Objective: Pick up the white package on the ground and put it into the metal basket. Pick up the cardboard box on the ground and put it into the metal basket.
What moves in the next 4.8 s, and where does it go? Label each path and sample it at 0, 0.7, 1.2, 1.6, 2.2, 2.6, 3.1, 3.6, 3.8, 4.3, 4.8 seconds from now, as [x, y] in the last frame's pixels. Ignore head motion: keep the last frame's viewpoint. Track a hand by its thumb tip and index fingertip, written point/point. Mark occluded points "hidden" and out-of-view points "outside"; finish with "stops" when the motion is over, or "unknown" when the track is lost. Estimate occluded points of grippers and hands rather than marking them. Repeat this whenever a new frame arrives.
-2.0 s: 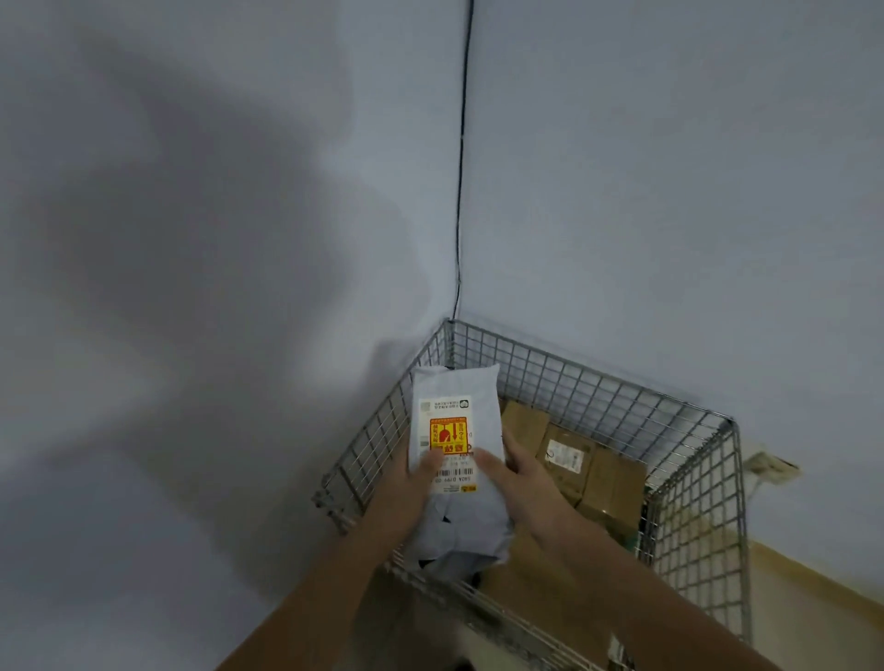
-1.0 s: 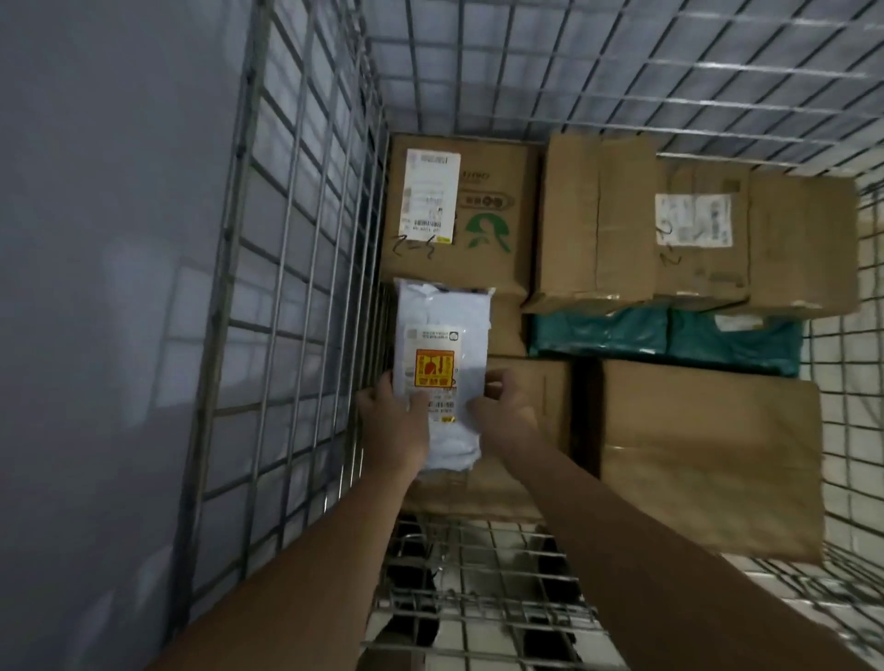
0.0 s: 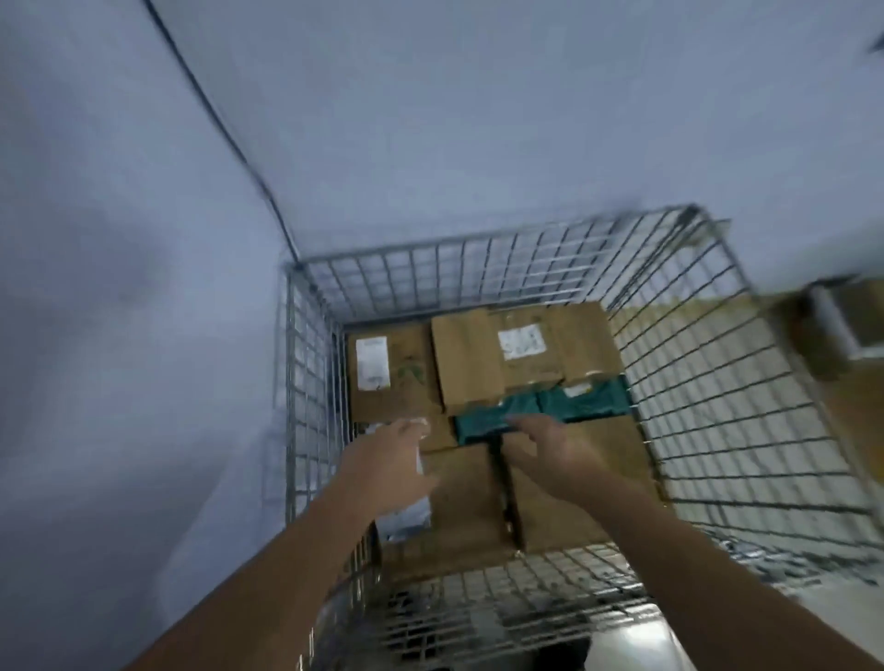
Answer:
plain brown cardboard box: hidden hidden [878, 314] [878, 314] [878, 314] [878, 314] [878, 314] [877, 312] [867, 317] outside outside

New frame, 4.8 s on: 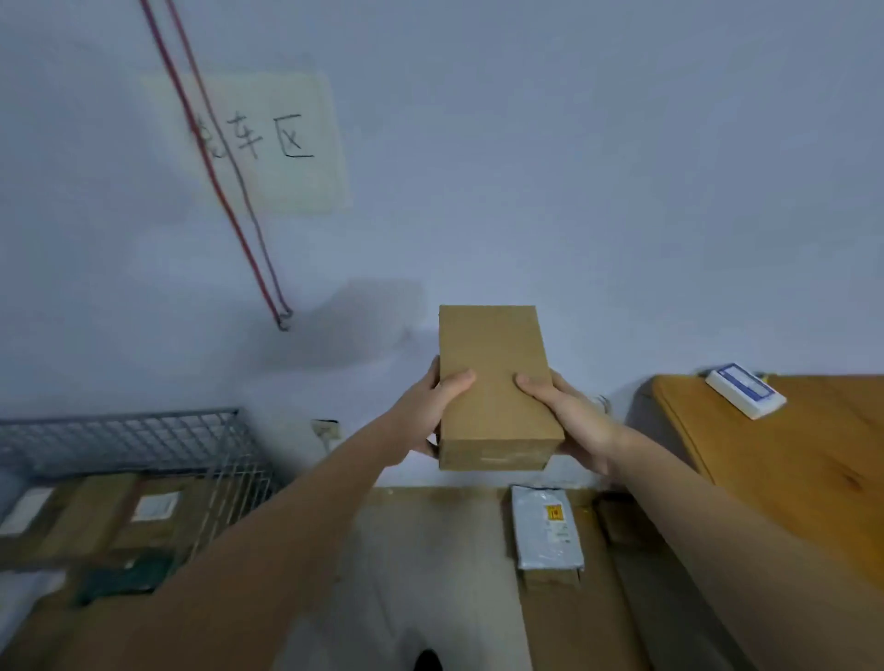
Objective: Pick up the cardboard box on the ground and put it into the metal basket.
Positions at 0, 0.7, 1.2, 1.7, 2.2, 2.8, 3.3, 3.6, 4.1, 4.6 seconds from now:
plain brown cardboard box: [496, 380] outside hidden outside outside outside [26, 615] [15, 621] outside outside

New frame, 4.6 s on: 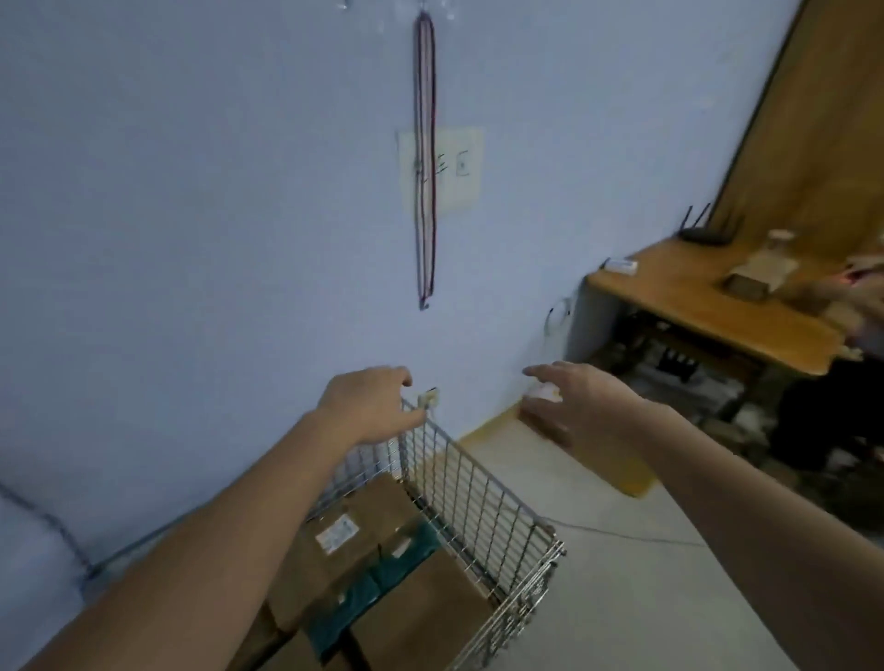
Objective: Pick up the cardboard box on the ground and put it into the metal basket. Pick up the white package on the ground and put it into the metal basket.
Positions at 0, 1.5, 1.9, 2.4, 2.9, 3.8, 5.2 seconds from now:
wide white package with yellow sticker: [544, 393] [544, 393] [544, 393] [544, 393] [544, 393] [561, 374] [658, 311]
left hand: [429, 408]/[413, 378] [683, 287]/[661, 275] [650, 268]/[634, 258] [612, 287]/[597, 285] [573, 361]/[560, 361] [554, 375]/[552, 381] [696, 295]/[658, 327]
right hand: [521, 400]/[522, 369] [739, 287]/[729, 274] [694, 266]/[685, 260] [649, 277]/[642, 275] [598, 355]/[596, 356] [571, 365]/[574, 370] [680, 252]/[666, 269]

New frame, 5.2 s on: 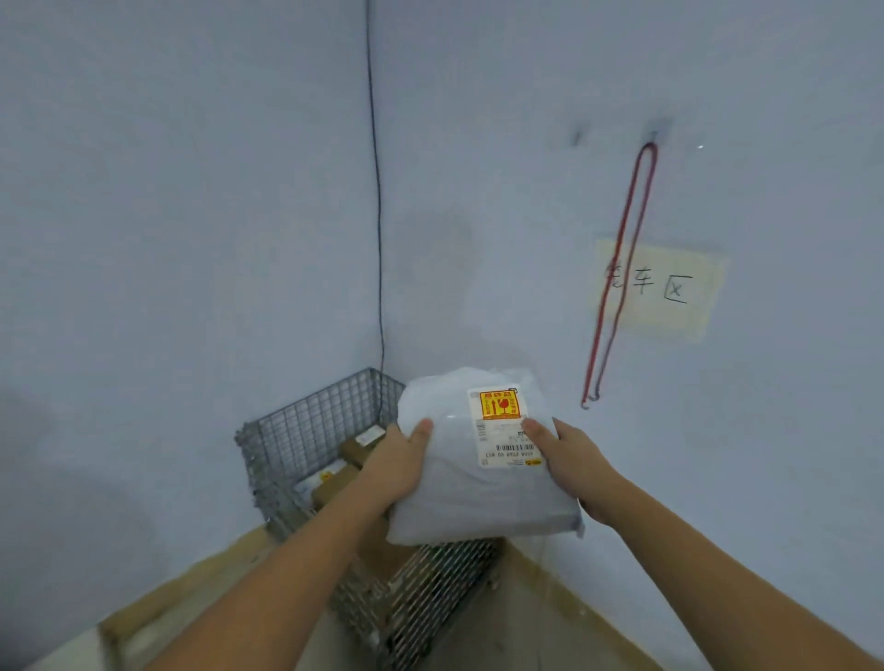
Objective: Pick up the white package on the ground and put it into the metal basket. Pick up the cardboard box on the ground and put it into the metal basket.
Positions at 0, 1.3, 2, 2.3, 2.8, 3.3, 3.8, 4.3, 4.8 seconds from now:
wide white package with yellow sticker: [479, 457] [207, 358] [301, 365] [328, 401] [354, 486] [367, 514] [349, 464] [349, 464] hidden
left hand: [426, 413]/[412, 419] [170, 337]/[181, 358] [294, 346]/[297, 361] [321, 382]/[320, 395] [345, 475]/[346, 471] [351, 504]/[352, 504] [346, 416]/[356, 414] [320, 357]/[357, 350] [288, 439]/[350, 430]
right hand: [528, 418]/[518, 429] [241, 337]/[240, 347] [327, 354]/[325, 363] [348, 398]/[351, 407] [366, 494]/[370, 504] [376, 530]/[390, 536] [369, 450]/[387, 456] [316, 385]/[349, 391] [260, 468]/[307, 487]

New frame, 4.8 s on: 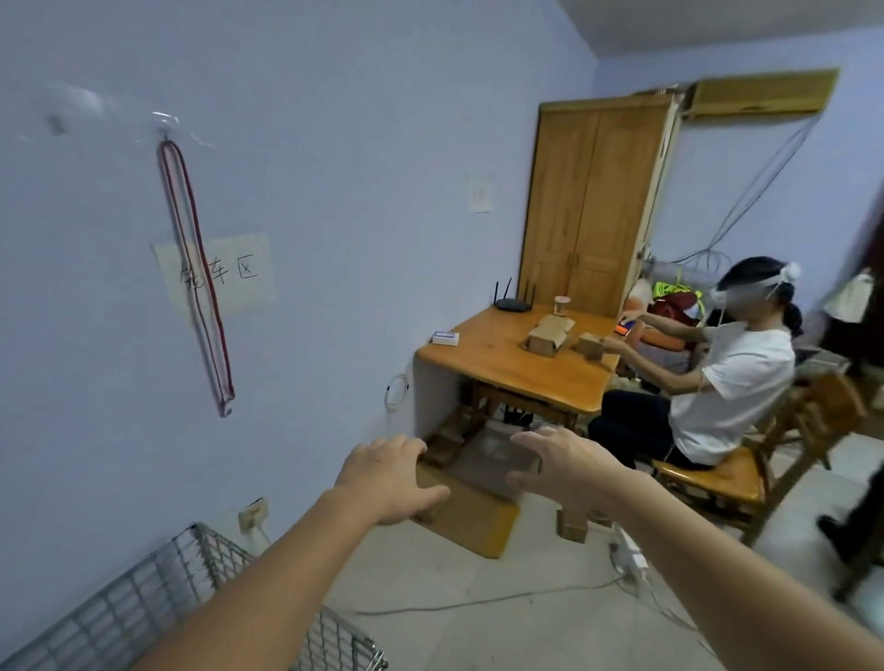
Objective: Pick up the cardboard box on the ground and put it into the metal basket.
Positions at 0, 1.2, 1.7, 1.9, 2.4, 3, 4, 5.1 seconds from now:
flat cardboard box marked 4-4: [421, 486] [421, 486] [421, 486] [421, 486] [421, 486] [423, 486] [407, 369] [470, 422]
left hand: [450, 486]/[424, 444] [482, 356]/[460, 348] [441, 346]/[423, 342] [434, 352]/[417, 351] [434, 416]/[418, 419] [420, 485]/[408, 502] [396, 366]/[391, 383] [501, 412]/[466, 480]
right hand: [503, 474]/[508, 432] [516, 346]/[511, 335] [472, 340]/[468, 334] [463, 343]/[458, 340] [452, 409]/[449, 407] [431, 477]/[434, 476] [411, 356]/[411, 363] [472, 389]/[451, 408]

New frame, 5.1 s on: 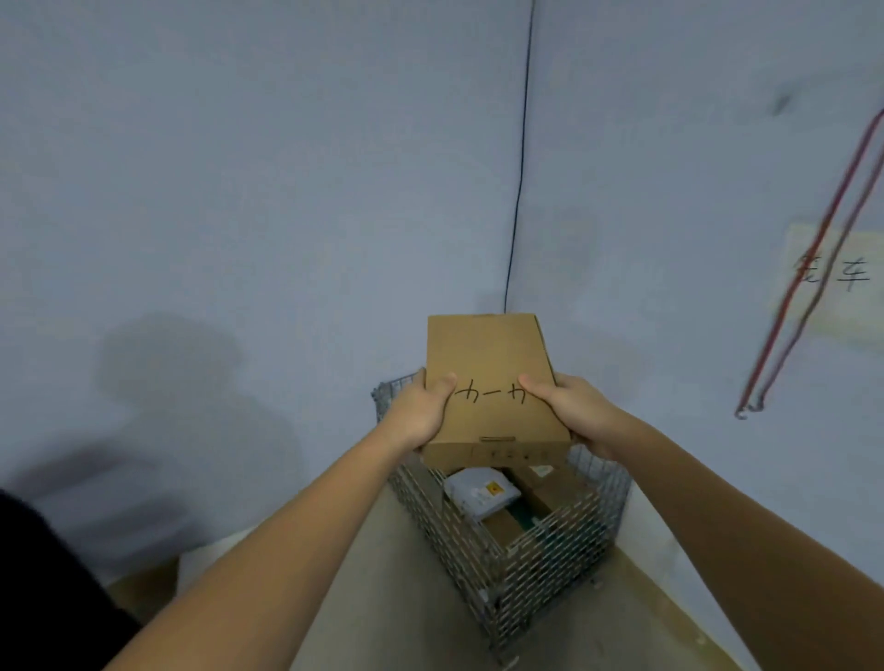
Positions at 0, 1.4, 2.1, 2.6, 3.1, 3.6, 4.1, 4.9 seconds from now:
flat cardboard box marked 4-4: [492, 385] [465, 328] [519, 452] [514, 520] [515, 516] [515, 516] hidden hidden
left hand: [459, 362]/[437, 369] [451, 314]/[447, 314] [504, 441]/[505, 448] [498, 502]/[495, 506] [505, 473]/[506, 471] [546, 348]/[566, 347] [586, 368]/[634, 363] [876, 615]/outside
right hand: [520, 374]/[520, 381] [470, 320]/[484, 331] [524, 456]/[542, 473] [518, 531]/[534, 545] [527, 501]/[549, 511] [569, 355]/[598, 361] [589, 412]/[649, 421] outside

